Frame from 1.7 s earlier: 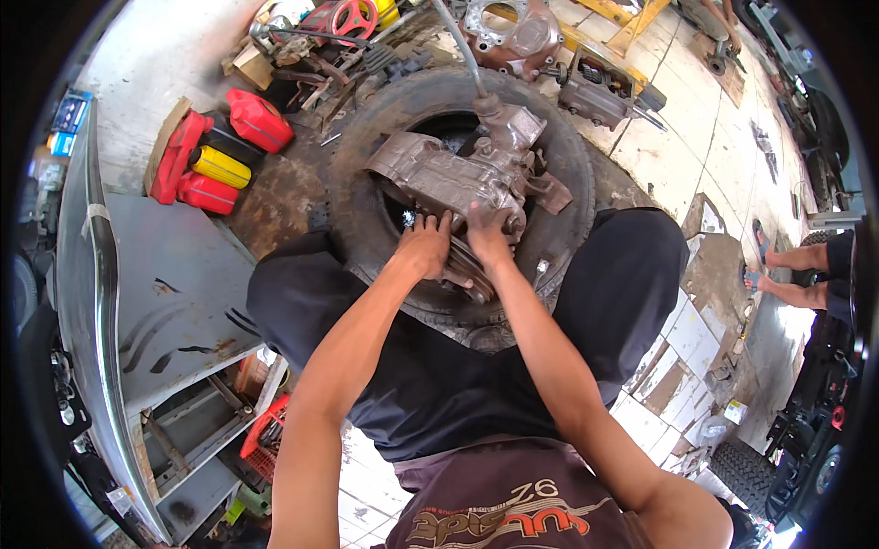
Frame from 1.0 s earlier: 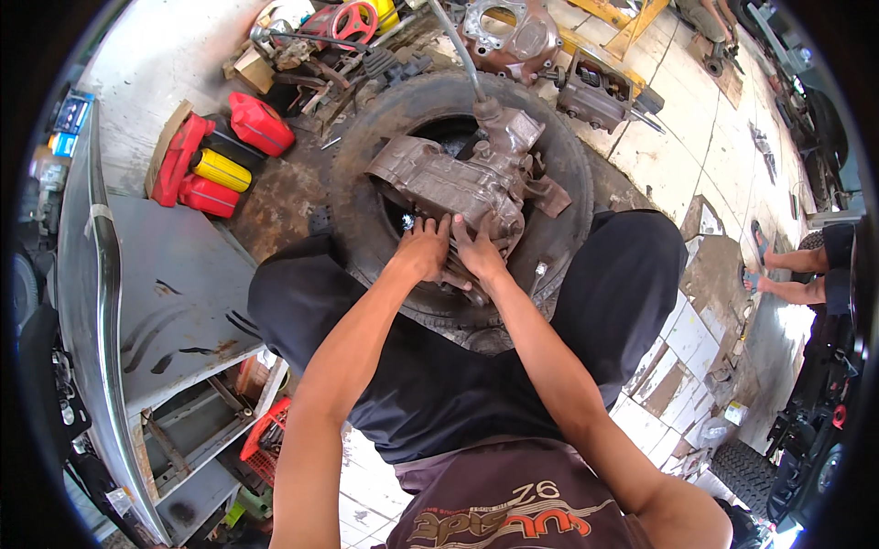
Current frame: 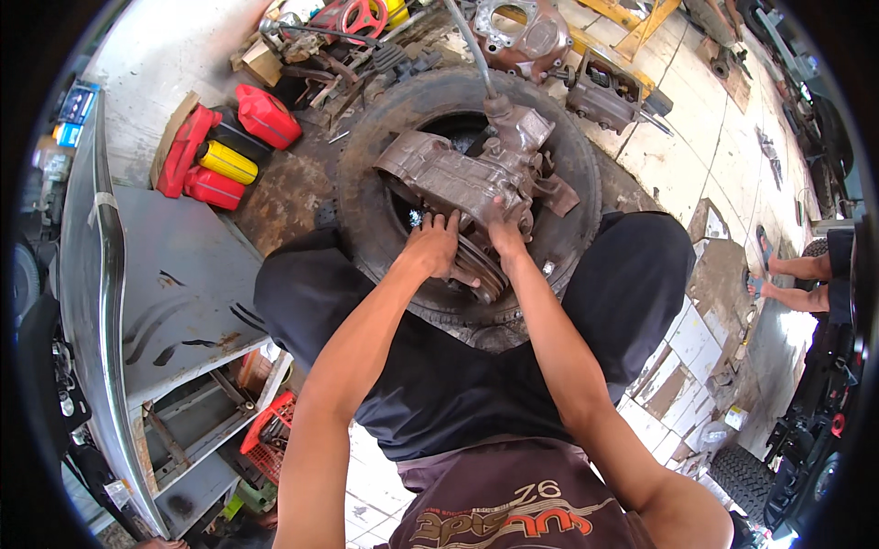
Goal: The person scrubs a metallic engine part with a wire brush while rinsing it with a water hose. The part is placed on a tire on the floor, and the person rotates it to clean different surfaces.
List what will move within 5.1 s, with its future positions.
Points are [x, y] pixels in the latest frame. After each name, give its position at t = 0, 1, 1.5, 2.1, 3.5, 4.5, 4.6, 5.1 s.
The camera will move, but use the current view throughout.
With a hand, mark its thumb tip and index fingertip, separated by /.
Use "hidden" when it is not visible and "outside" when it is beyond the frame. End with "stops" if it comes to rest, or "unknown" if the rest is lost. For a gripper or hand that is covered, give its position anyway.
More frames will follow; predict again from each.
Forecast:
reddish-brown piece of sandpaper: [507, 210] [504, 243] [506, 241] [531, 245] [521, 253] [510, 239] [515, 235] [513, 231]
right hand: [492, 199]/[520, 203] [493, 244]/[496, 224] [492, 243]/[503, 236] [528, 244]/[535, 238] [515, 250]/[511, 242] [504, 235]/[503, 226] stops

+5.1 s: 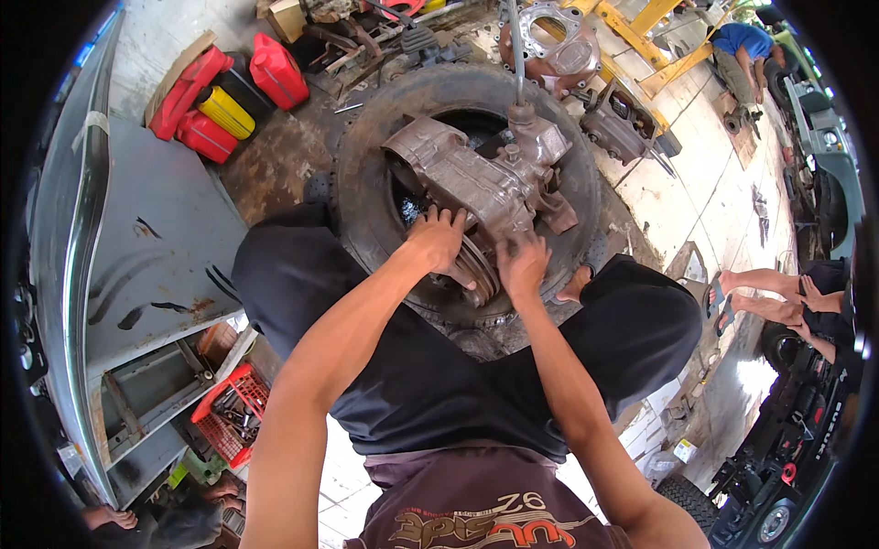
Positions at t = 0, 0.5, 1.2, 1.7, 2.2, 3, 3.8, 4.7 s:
reddish-brown piece of sandpaper: [516, 239] [517, 238] [523, 245] [519, 211] [519, 235] [532, 219] [531, 243] [514, 241]
left hand: [468, 289]/[458, 207] [468, 288]/[456, 206] [525, 223]/[511, 221] [502, 200]/[505, 197] [509, 204]/[512, 198] [506, 225]/[509, 221] [505, 242]/[497, 222] [489, 202]/[478, 194]
right hand: [506, 240]/[509, 233] [510, 234]/[511, 225] [534, 227]/[539, 216] [514, 219]/[521, 192] [529, 216]/[513, 211] [550, 204]/[540, 193] [531, 230]/[520, 223] [491, 250]/[502, 231]

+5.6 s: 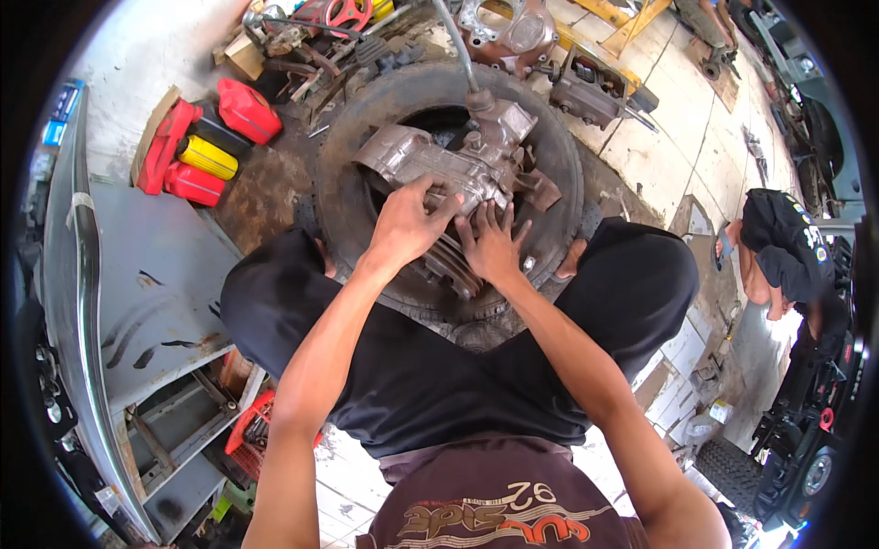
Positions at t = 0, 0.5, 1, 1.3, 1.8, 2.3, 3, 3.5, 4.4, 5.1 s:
left hand: [459, 202]/[447, 192] [457, 202]/[444, 189] [456, 200]/[442, 185] [457, 202]/[443, 186] [456, 204]/[444, 186] [452, 207]/[439, 189] [456, 208]/[446, 184] [463, 211]/[453, 185] [460, 220]/[452, 193] [461, 221]/[453, 193]
right hand: [452, 232]/[485, 207] [448, 226]/[484, 206] [446, 231]/[488, 208] [446, 232]/[487, 207] [445, 239]/[485, 214] [451, 245]/[489, 217] [469, 225]/[497, 203] [460, 231]/[491, 207] stops

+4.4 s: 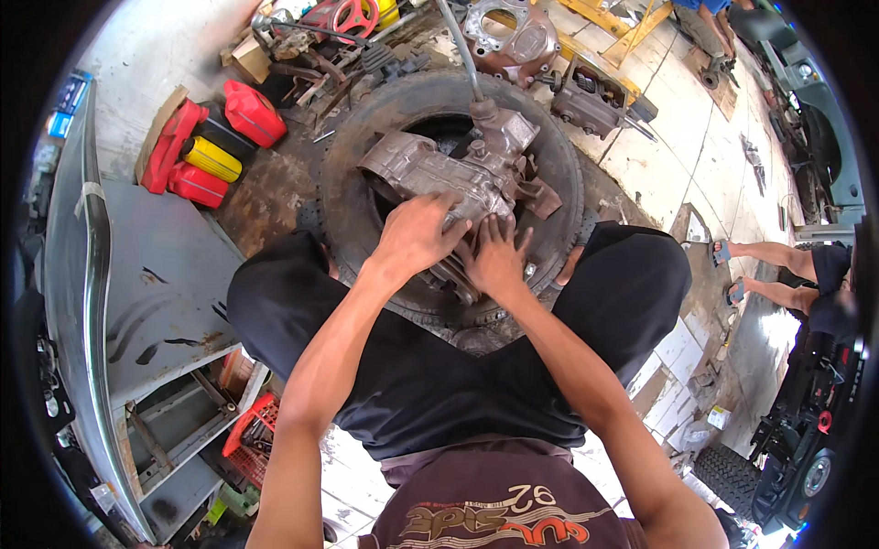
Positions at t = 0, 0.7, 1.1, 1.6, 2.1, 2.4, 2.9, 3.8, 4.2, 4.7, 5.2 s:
right hand: [461, 236]/[494, 213] [458, 236]/[490, 211] [458, 242]/[485, 217] [462, 236]/[487, 214] [455, 241]/[486, 216] [450, 247]/[483, 219] [444, 258]/[477, 222] [455, 237]/[488, 213] [451, 249]/[480, 218] stops

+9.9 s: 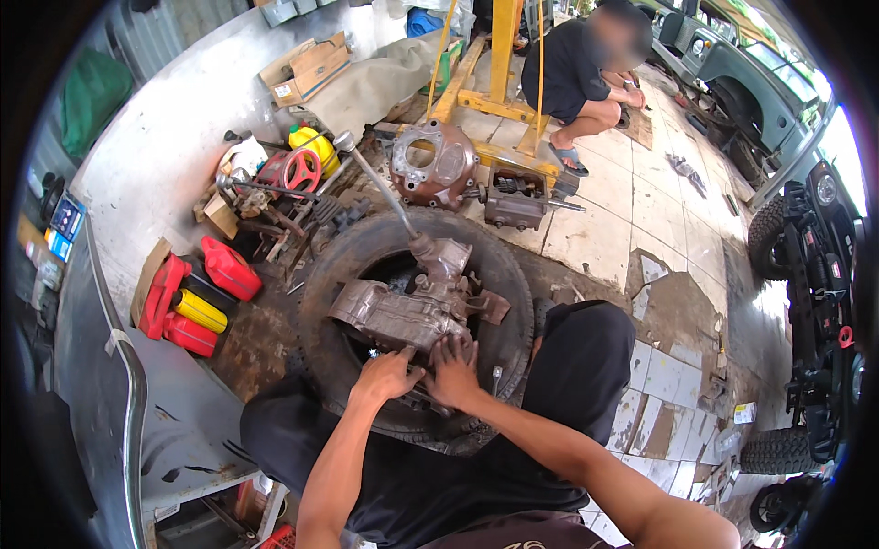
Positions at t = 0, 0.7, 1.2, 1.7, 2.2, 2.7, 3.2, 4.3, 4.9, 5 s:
left hand: [422, 371]/[409, 351] [420, 372]/[407, 351] [420, 370]/[407, 351] [420, 370]/[406, 348] [420, 371]/[406, 353] [421, 369]/[407, 353] [423, 358]/[407, 351] [421, 349]/[396, 332] stops

